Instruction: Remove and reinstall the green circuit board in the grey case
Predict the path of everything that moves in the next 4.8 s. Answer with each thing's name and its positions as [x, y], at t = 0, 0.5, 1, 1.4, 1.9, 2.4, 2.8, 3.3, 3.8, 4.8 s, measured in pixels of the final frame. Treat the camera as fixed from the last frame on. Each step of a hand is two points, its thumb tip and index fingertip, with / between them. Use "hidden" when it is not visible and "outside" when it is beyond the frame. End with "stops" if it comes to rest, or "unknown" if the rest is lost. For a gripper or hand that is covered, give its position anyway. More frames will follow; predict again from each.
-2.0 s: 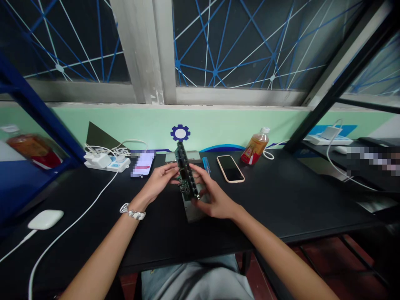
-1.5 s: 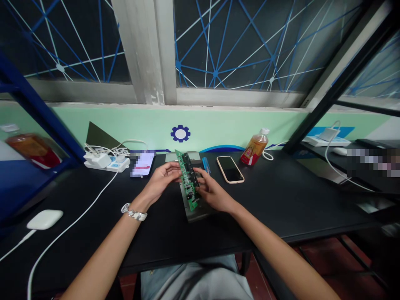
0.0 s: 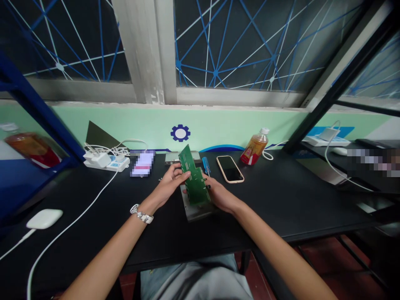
green circuit board: [193, 176] [196, 178] [194, 172] [197, 181] [193, 178] [188, 178] [192, 177] [193, 174] [193, 171] [195, 186]
left hand: [189, 173]/[187, 166] [182, 171]/[187, 167] [180, 170]/[181, 174] [182, 174]/[178, 176] [186, 179]/[185, 177] [186, 173]/[178, 173] [193, 178]/[187, 174] [187, 174]/[187, 172] [185, 172]/[179, 172] [192, 183]/[195, 182]
right hand: [196, 181]/[188, 174] [202, 176]/[203, 174] [204, 175]/[205, 175] [208, 174]/[207, 174] [200, 185]/[201, 179] [196, 180]/[202, 180] [193, 180]/[196, 185] [202, 173]/[202, 183] [203, 175]/[216, 184] [199, 186]/[188, 168]

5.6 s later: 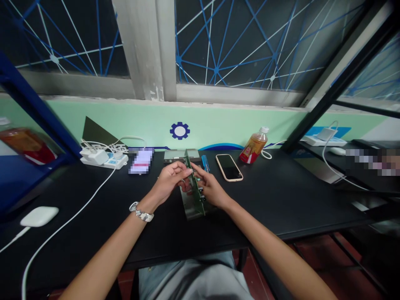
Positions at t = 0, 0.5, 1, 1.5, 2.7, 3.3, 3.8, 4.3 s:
green circuit board: [194, 183] [190, 188] [191, 190] [192, 192] [195, 192] stops
grey metal case tray: [194, 202] [194, 202] [194, 202] [194, 202] [199, 194] [199, 193] stops
left hand: [191, 170]/[186, 172] [184, 175]/[179, 172] [185, 182]/[181, 170] [184, 184]/[183, 172] [184, 187]/[185, 180] [176, 174]/[177, 173] [159, 171]/[161, 171] [160, 176]/[162, 175]
right hand: [192, 184]/[190, 162] [200, 178]/[199, 164] [200, 179]/[199, 168] [200, 181]/[199, 173] [207, 185]/[201, 178] [206, 186]/[205, 173] [206, 186]/[205, 171] [204, 187]/[201, 174]

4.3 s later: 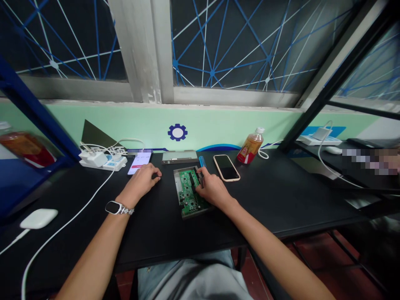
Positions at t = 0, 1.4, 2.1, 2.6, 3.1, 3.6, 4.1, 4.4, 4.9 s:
blue-handled screwdriver: [202, 163] [202, 163] [202, 163] [206, 173] [212, 159] [216, 159] [218, 158] [219, 156] [209, 137]
small silver screw: hidden hidden hidden hidden [184, 175] [183, 168] stops
left hand: [158, 177]/[160, 177] [174, 175]/[176, 177] [177, 174]/[179, 177] [181, 175]/[182, 177] [179, 169]/[179, 169] [178, 169]/[179, 169] [178, 170]/[179, 168] [179, 170]/[181, 169] [178, 166]/[180, 165]
right hand: [201, 187]/[198, 174] [199, 188]/[202, 181] [207, 173]/[211, 172] [206, 175]/[208, 177] [208, 160]/[211, 163] [210, 159]/[211, 162] [210, 159]/[212, 161] [211, 158]/[212, 160] [201, 145]/[199, 150]

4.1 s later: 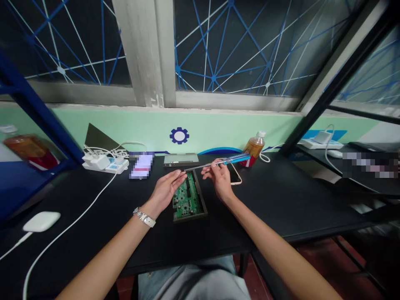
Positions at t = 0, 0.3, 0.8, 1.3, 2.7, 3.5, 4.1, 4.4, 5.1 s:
blue-handled screwdriver: [221, 163] [222, 160] [211, 141] [187, 141] [189, 146] [188, 146] [190, 146] stops
left hand: [180, 173]/[181, 172] [181, 174]/[183, 172] [181, 169]/[182, 168] [180, 173]/[183, 172] [193, 169]/[192, 167] [193, 168]/[196, 169] [193, 169]/[197, 168] [193, 168]/[192, 165] [193, 168]/[194, 168]
right hand: [212, 163]/[214, 165] [213, 161]/[214, 163] [204, 149]/[201, 154] [187, 151]/[190, 158] [187, 159]/[186, 164] [187, 160]/[184, 157] [189, 158]/[187, 159] [188, 157]/[192, 160] [187, 159]/[189, 155]

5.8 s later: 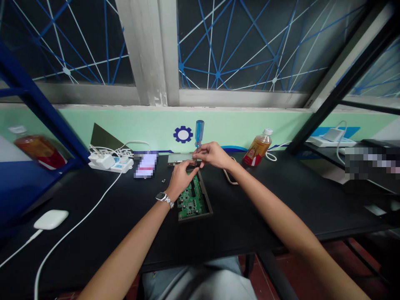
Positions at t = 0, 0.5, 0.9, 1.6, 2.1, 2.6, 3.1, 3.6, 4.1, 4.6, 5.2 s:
left hand: [198, 168]/[198, 165] [198, 168]/[196, 167] [197, 168]/[199, 167] [198, 168]/[197, 165] [198, 167]/[196, 167] [196, 167]/[200, 167] [195, 167]/[199, 167] [195, 169]/[198, 167] [188, 172]/[194, 171] [182, 170]/[187, 170] [162, 180]/[164, 181]
right hand: [193, 157]/[194, 159] [190, 155]/[198, 158] [194, 158]/[191, 154] [191, 155]/[197, 158] [191, 154]/[199, 155] [193, 156]/[195, 158] [197, 147]/[194, 149] [193, 148]/[203, 146] [191, 145]/[204, 146] [191, 146]/[201, 147] [194, 141]/[200, 140]

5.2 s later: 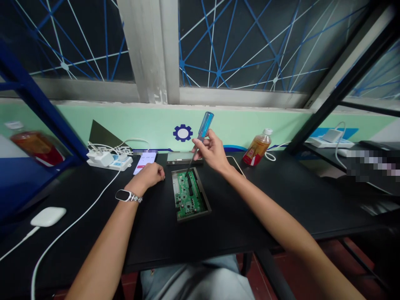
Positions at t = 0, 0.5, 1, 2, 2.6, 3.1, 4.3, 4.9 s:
grey metal case tray: [191, 194] [191, 194] [191, 194] [191, 194] [191, 194] [191, 193] [203, 194] [203, 194]
blue-handled screwdriver: [200, 140] [204, 143] [205, 143] [206, 142] [206, 140] [195, 136] [188, 145] [188, 145]
left hand: [161, 178]/[163, 179] [176, 171]/[173, 174] [177, 170]/[173, 174] [178, 171]/[174, 173] [181, 171]/[178, 173] [179, 171]/[180, 166] [186, 172]/[189, 173] [188, 171]/[191, 166]
right hand: [194, 140]/[200, 139] [196, 141]/[203, 138] [199, 139]/[206, 139] [200, 138]/[208, 139] [198, 137]/[204, 133] [188, 138]/[186, 148] [183, 149]/[186, 160] [182, 150]/[186, 160]

